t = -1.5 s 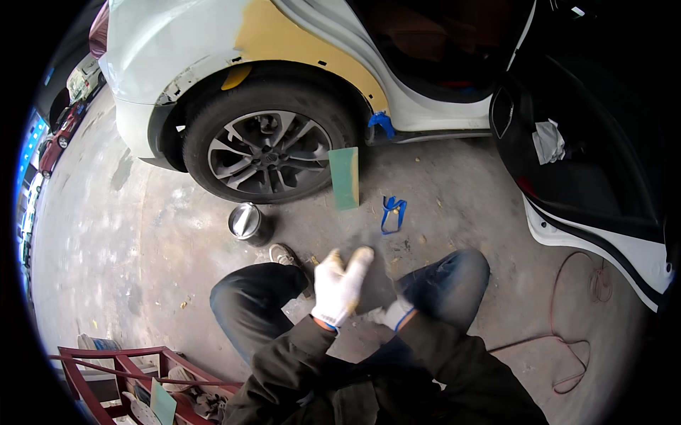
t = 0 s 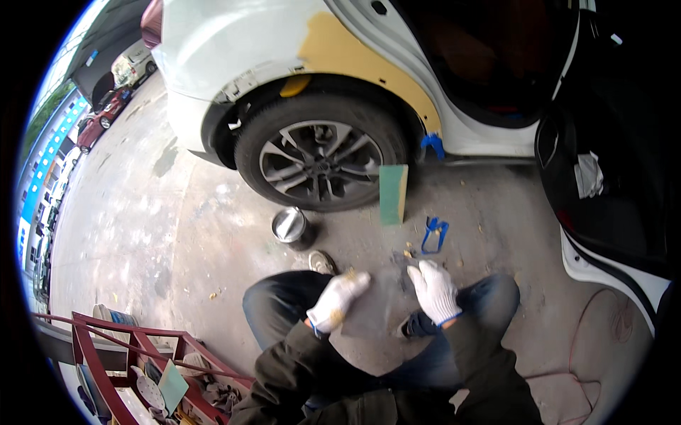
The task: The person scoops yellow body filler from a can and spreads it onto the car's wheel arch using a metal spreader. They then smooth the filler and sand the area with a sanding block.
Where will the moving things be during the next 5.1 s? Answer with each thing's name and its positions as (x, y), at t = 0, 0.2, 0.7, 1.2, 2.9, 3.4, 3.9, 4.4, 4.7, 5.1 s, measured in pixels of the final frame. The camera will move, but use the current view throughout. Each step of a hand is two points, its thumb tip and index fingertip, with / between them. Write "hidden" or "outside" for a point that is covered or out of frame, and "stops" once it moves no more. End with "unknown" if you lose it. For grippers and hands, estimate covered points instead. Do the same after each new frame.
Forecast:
light gray metal spreader: (367, 308) (374, 321) (346, 240) (327, 196) (318, 206) stops
dark gray metal spreader: (404, 285) (366, 271) (410, 254) (403, 146) (348, 90) (344, 86) (342, 84) (341, 84) (338, 83) (335, 80)
left hand: (367, 278)/(373, 285) (384, 307)/(392, 304) (338, 213)/(347, 216) (307, 182)/(314, 182) (299, 190)/(307, 189) stops
right hand: (412, 271)/(418, 272) (381, 272)/(370, 276) (420, 238)/(409, 241) (413, 148)/(415, 161) (355, 96)/(350, 95) (352, 91)/(346, 91) (350, 89)/(344, 90) (350, 89)/(342, 90) (346, 88)/(339, 89) (342, 85)/(337, 87)

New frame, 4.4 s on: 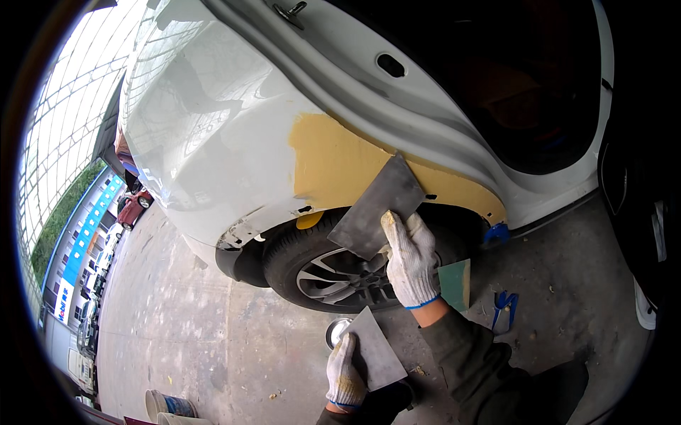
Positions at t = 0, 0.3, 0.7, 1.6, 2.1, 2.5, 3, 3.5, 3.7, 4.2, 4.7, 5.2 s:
light gray metal spreader: (373, 350) (373, 350) (373, 349) (349, 342) (360, 346) stops
dark gray metal spreader: (377, 207) (373, 207) (367, 204) (413, 336) (449, 231) (438, 220) (440, 218) (432, 217) (428, 216) (419, 215) (409, 215) (401, 212)
left hand: (349, 337)/(361, 329) (349, 337)/(360, 329) (347, 337)/(359, 329) (324, 330)/(342, 322) (335, 333)/(352, 325) (334, 332)/(359, 333) stops
right hand: (391, 215)/(381, 213) (386, 215)/(376, 212) (379, 213)/(372, 212) (429, 343)/(433, 340) (462, 236)/(453, 236) (449, 226)/(443, 225) (451, 223)/(444, 220) (444, 224)/(438, 220) (441, 223)/(434, 220) (432, 223)/(426, 218) (421, 223)/(413, 218) (414, 218)/(408, 217)

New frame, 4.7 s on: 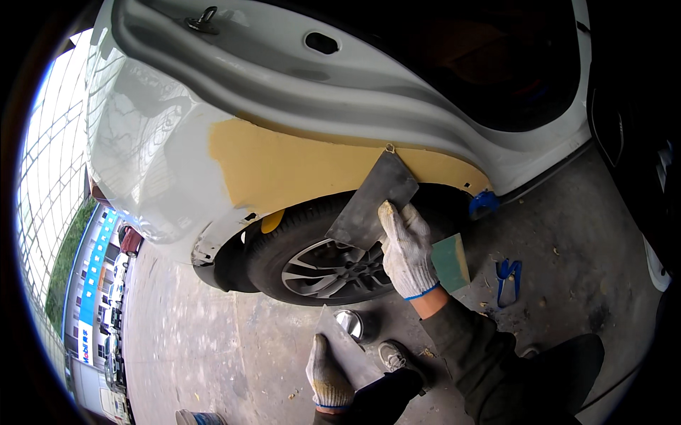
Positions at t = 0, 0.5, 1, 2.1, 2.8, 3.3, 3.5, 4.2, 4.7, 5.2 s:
light gray metal spreader: (347, 350) (346, 350) (345, 350) (353, 364) (338, 348) (356, 369) (332, 342) (426, 374) (383, 337) outside
dark gray metal spreader: (372, 200) (361, 199) (349, 199) (359, 290) (414, 194) (373, 294) (410, 353) (438, 312) (482, 366) (441, 412)
left hand: (316, 334)/(338, 329) (314, 336)/(337, 331) (313, 338)/(333, 330) (315, 346)/(348, 338) (306, 337)/(331, 320) (314, 351)/(356, 336) (300, 333)/(330, 316) (408, 350)/(418, 341) (360, 320)/(376, 319) (449, 393)/(461, 391)
right hand: (387, 207)/(379, 202) (377, 204)/(370, 203) (366, 204)/(357, 197) (378, 301)/(374, 293) (429, 197)/(422, 197) (389, 298)/(392, 293) (419, 348)/(435, 339) (451, 331)/(445, 331) (492, 356)/(487, 359) (444, 408)/(460, 402)

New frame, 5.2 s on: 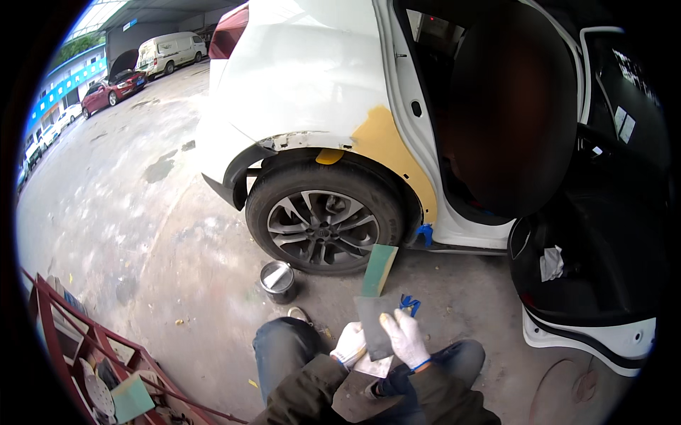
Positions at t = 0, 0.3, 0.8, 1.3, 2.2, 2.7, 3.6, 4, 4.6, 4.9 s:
light gray metal spreader: (372, 363) (374, 388) (368, 388) (333, 336) (298, 321) (279, 320) (263, 305) (266, 305) (256, 302) (256, 302)
dark gray metal spreader: (376, 325) (374, 355) (374, 366) (341, 400) (334, 319) (304, 324) (270, 311) (276, 311) (281, 302) (282, 303)
can of yellow body filler: (280, 284) (280, 284) (280, 284) (280, 284) (280, 284) (280, 284) (284, 285) (288, 304) stops
round metal can lid: (277, 277) (277, 277) (277, 277) (277, 277) (277, 277) (277, 277) (280, 279) (281, 295) (282, 287) (282, 287)
white hardener tube: (276, 276) (276, 276) (276, 276) (276, 276) (276, 276) (276, 276) (282, 281) (287, 299) (331, 310) (332, 300)
left hand: (374, 325)/(381, 329) (371, 349)/(377, 353) (361, 348)/(367, 350) (308, 324)/(321, 332) (284, 319)/(285, 317) (265, 321)/(273, 316) (251, 307)/(253, 305) (253, 307)/(256, 303) (240, 299)/(242, 302) (239, 297)/(242, 301)
right hand: (383, 315)/(389, 324) (378, 346)/(387, 352) (378, 354)/(384, 355) (350, 388)/(353, 388) (341, 325)/(338, 309) (299, 315)/(289, 326) (291, 290)/(296, 294) (289, 296)/(297, 289) (331, 309)/(337, 307) (306, 303)/(311, 295)

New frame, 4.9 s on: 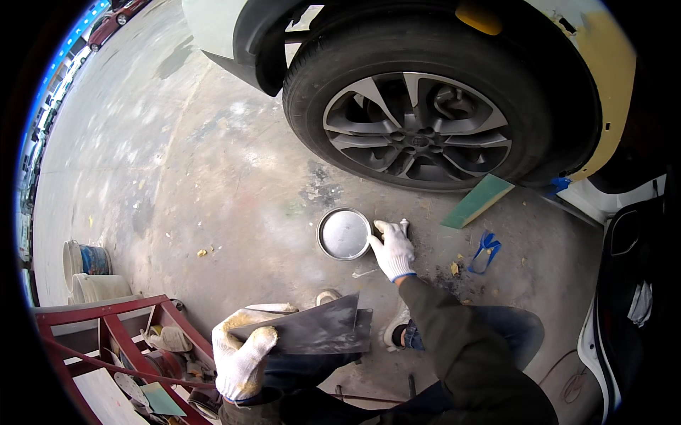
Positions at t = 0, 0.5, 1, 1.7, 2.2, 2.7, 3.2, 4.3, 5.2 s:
light gray metal spreader: (309, 328) (293, 318) (228, 284) (322, 334) (336, 312) hidden hidden (330, 304) (382, 416)
dark gray metal spreader: (360, 331) (348, 322) (284, 294) (339, 306) (347, 284) (346, 216) (348, 224) (414, 228) (457, 355)
round metal can lid: (345, 234) (344, 231) (318, 280) (322, 286) stops
left hand: (274, 334)/(281, 318) (249, 324)/(257, 305) (189, 311)/(186, 298) (302, 330)/(304, 317) (316, 309)/(320, 296) (337, 294)/(346, 274) (337, 293)/(344, 287) (313, 285)/(320, 276) (302, 390)/(319, 385)
right hand: (372, 237)/(379, 225) (365, 224)/(375, 222) (313, 272)/(318, 270) (353, 278)/(329, 287) (368, 283)/(354, 274) (347, 220)/(350, 215) (352, 225)/(353, 223) (430, 234)/(420, 211) (494, 352)/(481, 363)

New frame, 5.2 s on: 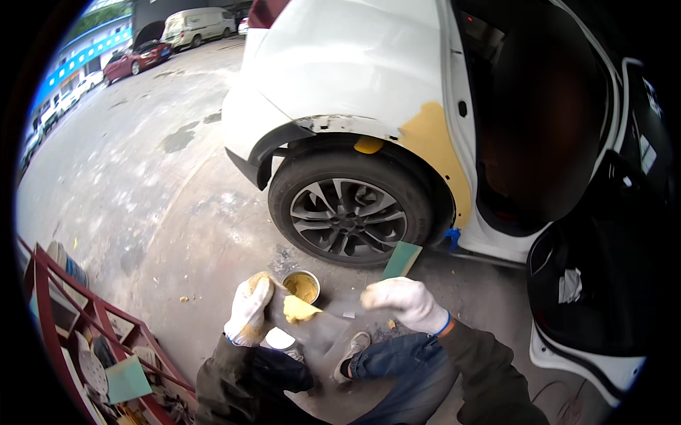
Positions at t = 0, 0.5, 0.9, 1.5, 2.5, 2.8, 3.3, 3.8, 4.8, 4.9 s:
light gray metal spreader: (311, 322) (296, 281) (276, 296) (249, 293) (238, 298) (231, 293) (239, 281) (281, 287) (294, 296) (301, 290)
dark gray metal spreader: (356, 303) (357, 286) (264, 278) (232, 270) (224, 273) (220, 270) (258, 282) (263, 270) (275, 278) (283, 274)
round metal can lid: (280, 337) (280, 337) (280, 337) (280, 338) (298, 289) stops
white hardener tube: (348, 299) (348, 299) (348, 299) (348, 299) (348, 299) (348, 299) (339, 305) (357, 315) (379, 327) (389, 326)
left hand: (271, 280)/(278, 291) (262, 266)/(269, 270) (244, 278)/(252, 286) (207, 272)/(216, 276) (216, 287)/(202, 282) (196, 274)/(209, 277) (213, 271)/(225, 275) (249, 277)/(257, 279) (258, 291)/(268, 286) (264, 287)/(274, 284)
right hand: (385, 306)/(372, 305) (372, 290)/(367, 284) (297, 325)/(290, 312) (289, 338)/(288, 343) (295, 310)/(298, 310) (319, 283)/(320, 284) (333, 304)/(343, 309) (363, 308)/(356, 305) (388, 321)/(377, 331) (395, 317)/(382, 325)

